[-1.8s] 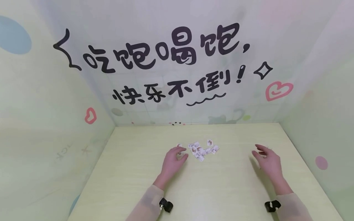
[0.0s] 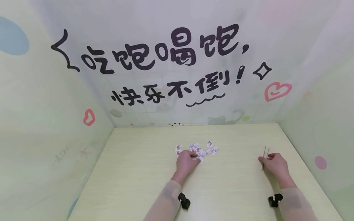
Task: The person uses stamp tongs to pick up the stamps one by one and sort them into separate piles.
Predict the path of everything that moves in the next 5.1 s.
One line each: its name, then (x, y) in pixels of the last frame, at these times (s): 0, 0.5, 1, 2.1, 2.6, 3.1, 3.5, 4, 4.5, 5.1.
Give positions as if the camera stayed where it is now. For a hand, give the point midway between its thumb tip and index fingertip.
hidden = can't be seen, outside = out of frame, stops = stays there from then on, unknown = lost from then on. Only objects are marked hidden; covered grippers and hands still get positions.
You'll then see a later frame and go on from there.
metal stamp tongs: (264, 158) (265, 156) (265, 156) (239, 151) (217, 159) (214, 161) stops
right hand: (259, 156) (259, 157) (259, 157) (232, 153) (213, 161) (209, 163) (206, 164) (207, 165) (208, 164) (211, 162)

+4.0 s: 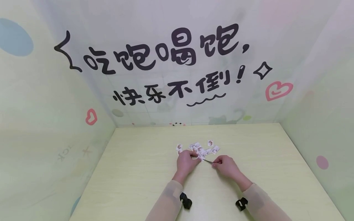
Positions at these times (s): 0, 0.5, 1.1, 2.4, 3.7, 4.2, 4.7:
metal stamp tongs: (212, 163) (213, 162) (215, 162) (208, 167) (209, 169) (202, 167) (202, 168)
white stamp with purple print: (202, 158) (202, 158) (201, 163) (200, 175) (198, 169) (194, 173) (193, 172)
left hand: (194, 158) (193, 158) (190, 157) (191, 174) (190, 172) (188, 171) (187, 172)
right hand: (207, 164) (208, 164) (212, 162) (206, 164) (206, 171) (201, 164) (199, 169)

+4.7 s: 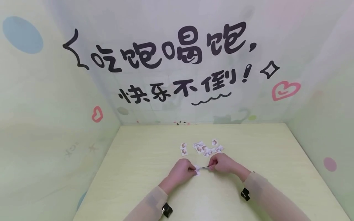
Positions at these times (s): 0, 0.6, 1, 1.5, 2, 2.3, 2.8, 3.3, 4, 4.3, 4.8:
metal stamp tongs: (206, 167) (204, 170) (189, 168) (169, 166) (167, 165) (167, 166) stops
white stamp with purple print: (197, 171) (195, 170) (178, 166) (159, 164) stops
left hand: (191, 171) (188, 169) (170, 163) (152, 163) stops
right hand: (204, 168) (201, 172) (186, 170) (165, 167) (163, 167) (163, 168) (163, 168) (165, 169) stops

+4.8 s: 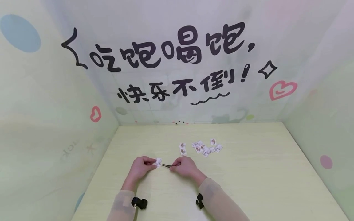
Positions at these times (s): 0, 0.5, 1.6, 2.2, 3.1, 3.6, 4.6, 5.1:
metal stamp tongs: (169, 166) (169, 164) (197, 161) (218, 159) (216, 156) (216, 156) (215, 156) (221, 158)
left hand: (151, 163) (150, 163) (171, 156) (198, 156) stops
right hand: (166, 168) (166, 166) (193, 164) (214, 161) (212, 159) (211, 158) (210, 158) (216, 159)

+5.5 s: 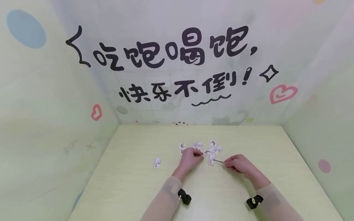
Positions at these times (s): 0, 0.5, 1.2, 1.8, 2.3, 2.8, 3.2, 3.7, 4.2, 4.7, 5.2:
metal stamp tongs: (222, 162) (218, 167) (211, 170) (211, 172) (213, 172) (221, 171) (220, 170) (217, 168) (211, 168) (189, 169) (170, 168)
white stamp with purple print: (212, 160) (207, 166) (201, 170) (201, 170) (203, 170) (210, 167) (210, 166) (207, 165) (201, 164) (180, 166) (161, 163)
left hand: (197, 156) (198, 162) (194, 170) (195, 170) (196, 167) (201, 153) (195, 149) (193, 145) (185, 145) (169, 144) (157, 145)
right hand: (217, 164) (214, 168) (208, 172) (208, 174) (209, 173) (218, 173) (217, 171) (214, 170) (208, 170) (187, 171) (167, 170)

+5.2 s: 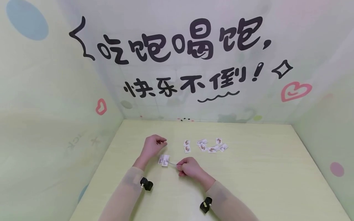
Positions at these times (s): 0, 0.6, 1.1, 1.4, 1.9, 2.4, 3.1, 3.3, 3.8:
metal stamp tongs: (174, 165) (173, 165) (173, 165) (177, 165) (193, 160) (211, 150) (212, 147) stops
left hand: (161, 142) (160, 143) (161, 143) (164, 145) (179, 145) (185, 142) (195, 142) stops
right hand: (171, 167) (168, 167) (169, 167) (173, 167) (190, 163) (208, 154) (209, 149) stops

